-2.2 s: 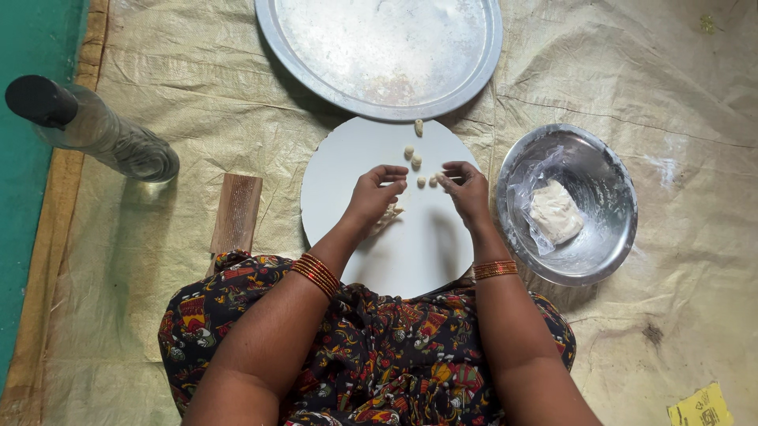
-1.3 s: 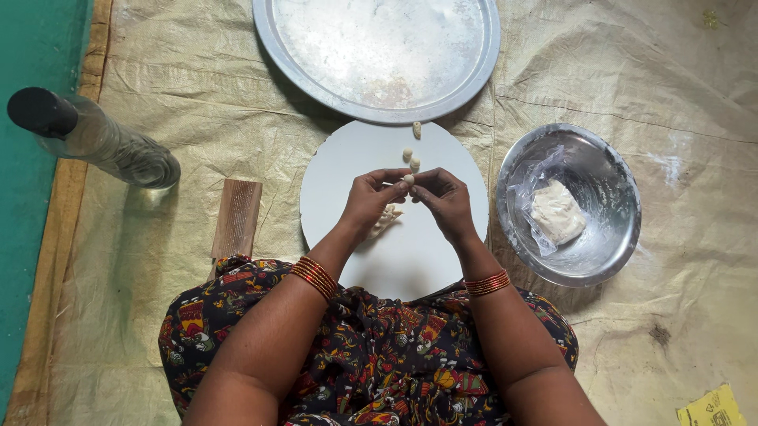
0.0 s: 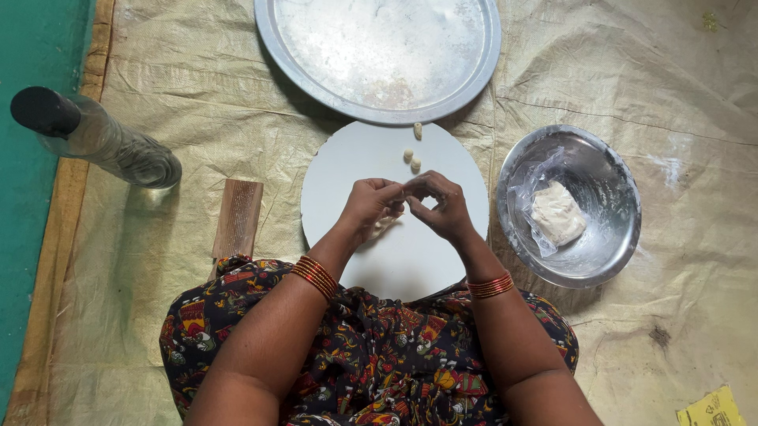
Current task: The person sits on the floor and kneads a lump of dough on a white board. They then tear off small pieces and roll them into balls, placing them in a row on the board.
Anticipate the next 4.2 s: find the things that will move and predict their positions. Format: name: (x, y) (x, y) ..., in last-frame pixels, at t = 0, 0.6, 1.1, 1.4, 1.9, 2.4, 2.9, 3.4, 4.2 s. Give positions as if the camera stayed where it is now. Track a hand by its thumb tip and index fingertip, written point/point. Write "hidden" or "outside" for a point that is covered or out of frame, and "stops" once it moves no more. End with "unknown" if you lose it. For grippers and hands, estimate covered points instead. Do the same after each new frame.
small dough piece: (405, 194) (412, 192) (408, 192) (412, 179) (401, 182) (405, 186) (406, 188) (406, 185) (406, 180)
left hand: (402, 191)/(404, 194) (407, 189)/(410, 191) (410, 195)/(409, 193) (407, 182)/(413, 176) (405, 187)/(399, 169) (405, 186)/(401, 172) (405, 185)/(400, 174) (414, 192)/(419, 182) (402, 178)/(407, 173)
right hand: (407, 200)/(405, 184) (412, 196)/(414, 188) (415, 190)/(417, 187) (403, 201)/(406, 193) (407, 196)/(403, 186) (407, 196)/(406, 178) (407, 193)/(409, 187) (402, 197)/(406, 192) (416, 184)/(413, 174)

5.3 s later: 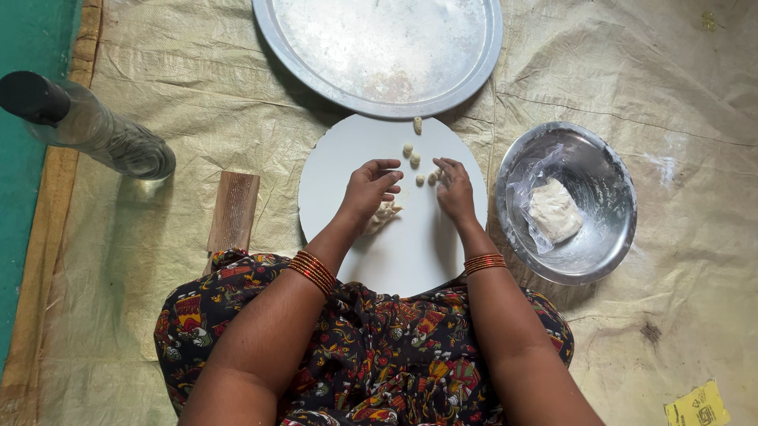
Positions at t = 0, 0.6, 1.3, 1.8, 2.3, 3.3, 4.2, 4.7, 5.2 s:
small dough piece: (431, 179) (453, 176) stops
small dough piece: (419, 180) (419, 180) (440, 173) (426, 173) (407, 172) (402, 185) (402, 179) (404, 179) (409, 184)
left hand: (398, 173)/(399, 166) (399, 174)/(400, 168) (397, 174)/(400, 169) (399, 175)/(400, 170) (402, 180)/(404, 169) (400, 188)/(396, 182) (400, 175)/(399, 168) (403, 180)/(400, 173) (406, 186)/(408, 177)
right hand: (444, 187)/(434, 161) (446, 177)/(444, 173) (437, 180)/(436, 169) (456, 178)/(458, 177) (414, 181)/(412, 168) (403, 187)/(405, 182) (409, 186)/(410, 170) (405, 188)/(405, 179) (400, 190)/(407, 186)

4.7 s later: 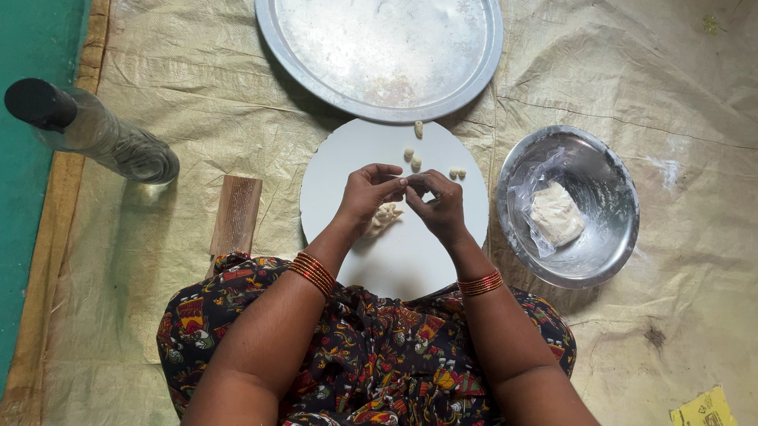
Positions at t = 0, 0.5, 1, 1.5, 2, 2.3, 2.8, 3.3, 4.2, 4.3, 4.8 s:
small dough piece: (403, 180) (409, 185) (403, 183) (398, 180) (399, 184) (411, 182) (430, 180) (447, 177) hidden hidden hidden
small dough ball: (416, 164) (416, 164) (416, 164) (416, 164) (416, 164) (416, 164) (416, 164) (409, 169) (405, 180) stops
left hand: (403, 181)/(400, 174) (405, 187)/(408, 178) (400, 180)/(401, 174) (398, 182)/(392, 158) (398, 184)/(393, 157) (399, 174)/(396, 162) (401, 177)/(401, 171) (400, 180)/(400, 175) stops
right hand: (405, 189)/(405, 180) (400, 191)/(407, 187) (381, 214)/(384, 212) (409, 181)/(406, 173) (406, 184)/(404, 178) (443, 184)/(442, 179) (422, 200)/(408, 169) (409, 194)/(407, 176) (402, 186)/(400, 175) stops

